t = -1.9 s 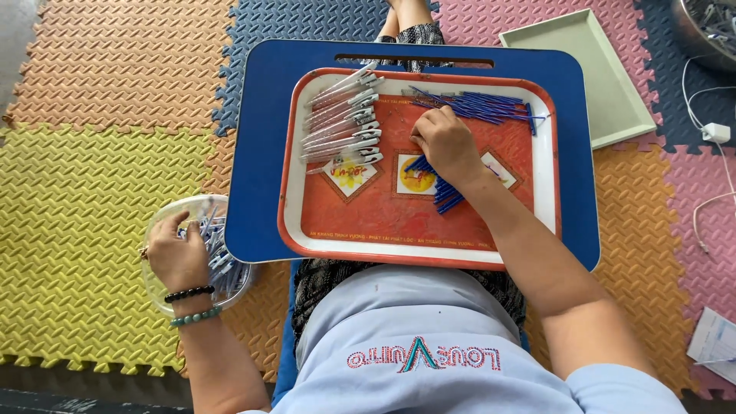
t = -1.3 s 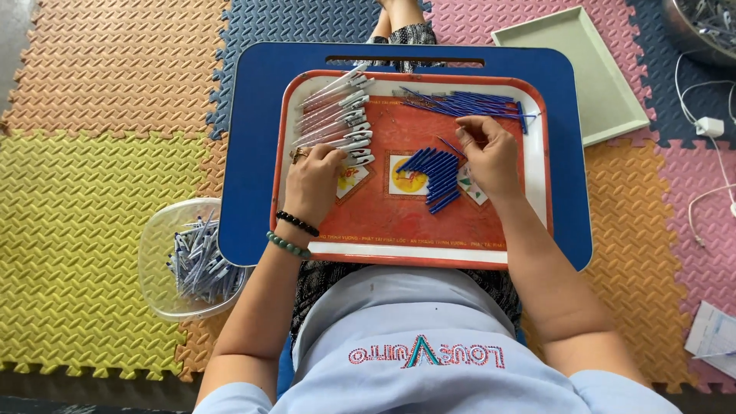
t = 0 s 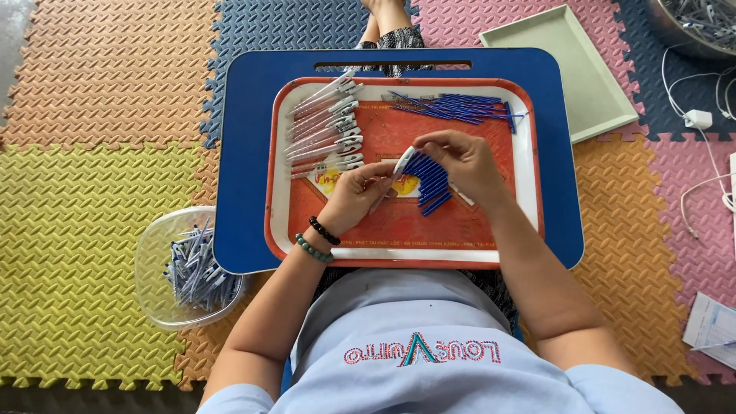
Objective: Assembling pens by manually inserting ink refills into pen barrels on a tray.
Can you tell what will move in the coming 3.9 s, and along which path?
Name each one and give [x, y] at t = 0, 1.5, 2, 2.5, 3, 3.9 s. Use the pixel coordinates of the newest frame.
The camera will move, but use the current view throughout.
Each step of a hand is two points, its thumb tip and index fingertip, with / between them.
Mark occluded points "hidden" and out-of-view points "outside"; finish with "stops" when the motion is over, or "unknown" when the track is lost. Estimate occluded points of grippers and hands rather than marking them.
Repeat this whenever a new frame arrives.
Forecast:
white and clear pen barrel: [393, 176] [391, 177] [374, 166] [381, 175] [381, 177] [390, 177]
short blue pen plunger: hidden hidden [395, 178] [419, 132] [418, 139] [418, 146]
left hand: [388, 180]/[396, 167] [385, 183]/[394, 170] [367, 168]/[373, 149] [378, 179]/[383, 162] [377, 180]/[382, 162] [384, 185]/[391, 171]
right hand: [424, 147]/[421, 141] [446, 117]/[460, 109] [395, 179]/[393, 170] [419, 135]/[415, 132] [418, 140]/[414, 139] [425, 137]/[425, 124]

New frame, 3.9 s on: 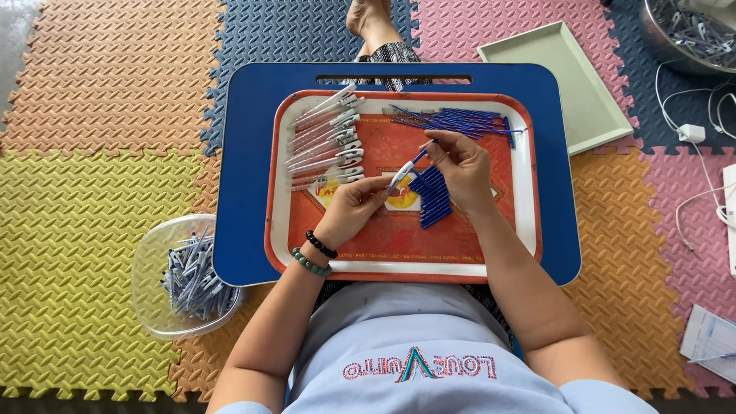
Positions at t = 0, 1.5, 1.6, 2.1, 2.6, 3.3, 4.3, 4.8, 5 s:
white and clear pen barrel: [391, 186] [391, 186] [391, 186] [391, 186] [382, 175] [187, 248] hidden hidden hidden
white and clear pen barrel: hidden hidden hidden hidden hidden [326, 182] [335, 182] [395, 185] [398, 192]
short blue pen plunger: [420, 156] [415, 166] [414, 167] [413, 165] [398, 147] hidden hidden hidden hidden
left hand: [385, 194]/[393, 180] [385, 193]/[389, 183] [385, 192]/[391, 183] [383, 193]/[389, 181] [375, 184]/[380, 167] [184, 255]/[184, 247] [326, 188]/[331, 178] [389, 192]/[397, 172] [393, 199]/[404, 181]
right hand: [427, 147]/[428, 135] [417, 160]/[413, 161] [418, 161]/[413, 161] [416, 160]/[410, 157] [402, 150]/[397, 144] [389, 121]/[392, 119] [426, 167]/[427, 157] [427, 158]/[432, 148] [427, 160]/[434, 152]

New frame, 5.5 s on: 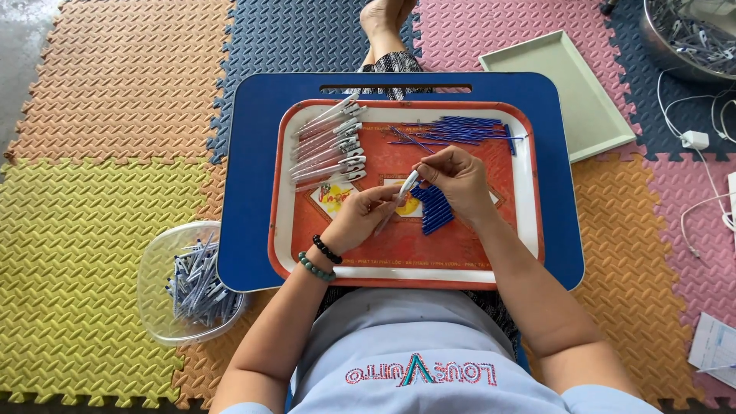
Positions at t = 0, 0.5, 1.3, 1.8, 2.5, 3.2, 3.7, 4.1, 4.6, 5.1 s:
white and clear pen barrel: [400, 195] [384, 185] [381, 184] [387, 191] [381, 182] [391, 193] [389, 202] [379, 202] [372, 198] [385, 201]
thin blue ink refill: [411, 139] [418, 142] [420, 147] [436, 155] hidden hidden [438, 145] [444, 143] [444, 143] [438, 150]
short blue pen plunger: hidden hidden hidden hidden [420, 176] [414, 149] [476, 112] stops
left hand: [392, 206]/[403, 189] [381, 191]/[386, 171] [375, 188]/[380, 169] [383, 197]/[389, 182] [377, 188]/[381, 167] [386, 196]/[392, 177] [385, 201]/[395, 177] [379, 193]/[385, 181] [374, 187]/[377, 176] [385, 197]/[390, 178]
right hand: [420, 167]/[425, 161] [434, 152]/[438, 150] [448, 148]/[445, 148] [464, 143]/[463, 133] [421, 180]/[422, 172] [417, 156]/[418, 151] [470, 120]/[482, 116] [472, 122]/[485, 117] [474, 121]/[485, 118] [478, 122]/[489, 118]

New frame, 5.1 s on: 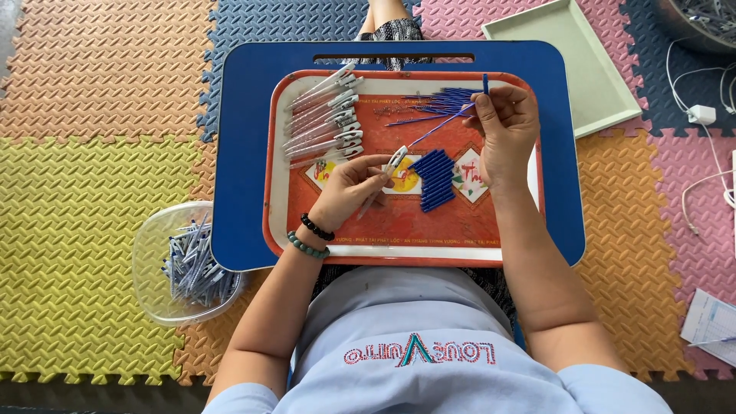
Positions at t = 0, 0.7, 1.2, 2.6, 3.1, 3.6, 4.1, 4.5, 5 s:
white and clear pen barrel: [383, 179] [390, 173] [388, 170] [391, 172] [392, 170] [392, 169] [393, 170] [342, 148] [183, 248]
thin blue ink refill: [439, 127] [429, 137] hidden hidden hidden hidden hidden hidden hidden
short blue pen plunger: [485, 84] [457, 103] [424, 137] [423, 145] [419, 147] [416, 151] [416, 150] hidden hidden
left hand: [383, 175]/[389, 156] [387, 179]/[392, 159] [385, 175]/[391, 157] [388, 180]/[394, 167] [387, 177]/[391, 165] [387, 177]/[390, 165] [386, 178]/[389, 166] [339, 162]/[340, 145] [187, 246]/[180, 240]
right hand: [483, 96]/[495, 91] [452, 112]/[461, 105] [428, 136]/[426, 133] [432, 135]/[434, 127] [425, 143]/[426, 136] [418, 149]/[420, 143] [417, 144]/[419, 151] [407, 162]/[409, 150] [378, 240]/[383, 234]

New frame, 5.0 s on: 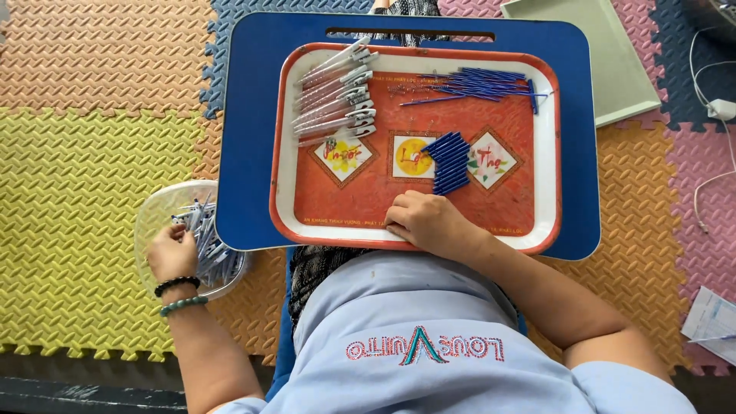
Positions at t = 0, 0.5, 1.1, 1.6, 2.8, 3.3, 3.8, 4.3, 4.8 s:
white and clear pen barrel: [338, 137] [346, 132] [402, 149] [398, 150] [393, 142] [399, 151] [396, 147] [398, 148] [402, 157]
thin blue ink refill: [431, 100] [431, 100] [431, 100] [431, 100] [445, 114] [440, 115] hidden hidden hidden
short blue pen plunger: hidden hidden hidden hidden hidden hidden [439, 153] [437, 135] [457, 126]
left hand: [187, 226]/[181, 219] [338, 139]/[344, 134] [400, 153]/[406, 143] [395, 155]/[403, 146] [389, 148]/[395, 140] [396, 156]/[404, 148] [391, 150]/[397, 141] [394, 153]/[399, 143] [401, 163]/[408, 148]
right hand: [387, 228]/[393, 223] [421, 187]/[415, 181] [436, 115]/[444, 104] [433, 117]/[429, 114] [462, 106]/[460, 107] [445, 98]/[456, 86] [444, 151]/[447, 144] [442, 142]/[439, 133] [458, 121]/[455, 116]

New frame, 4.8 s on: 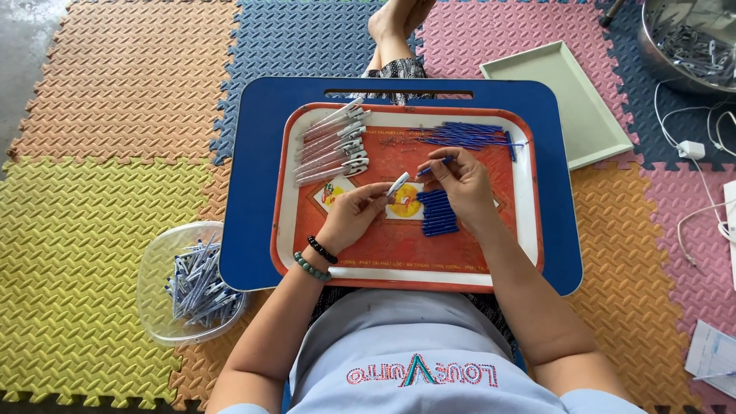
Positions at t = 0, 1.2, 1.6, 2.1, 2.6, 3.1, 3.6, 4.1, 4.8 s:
short blue pen plunger: [435, 166] [426, 168] [425, 169] [430, 166] [427, 168] [428, 168] [426, 164] [420, 171] hidden
left hand: [387, 200]/[392, 186] [388, 203]/[395, 192] [388, 203]/[395, 191] [391, 204]/[395, 197] [391, 201]/[395, 194] [393, 200]/[396, 193] [387, 199]/[392, 190] [386, 195]/[391, 190] [193, 250]/[189, 243]
right hand: [435, 161]/[432, 157] [428, 165]/[431, 153] [425, 166]/[427, 157] [442, 155]/[438, 147] [432, 161]/[433, 157] [436, 156]/[430, 156] [433, 157]/[425, 160] [425, 161]/[418, 163] [416, 167]/[416, 166]

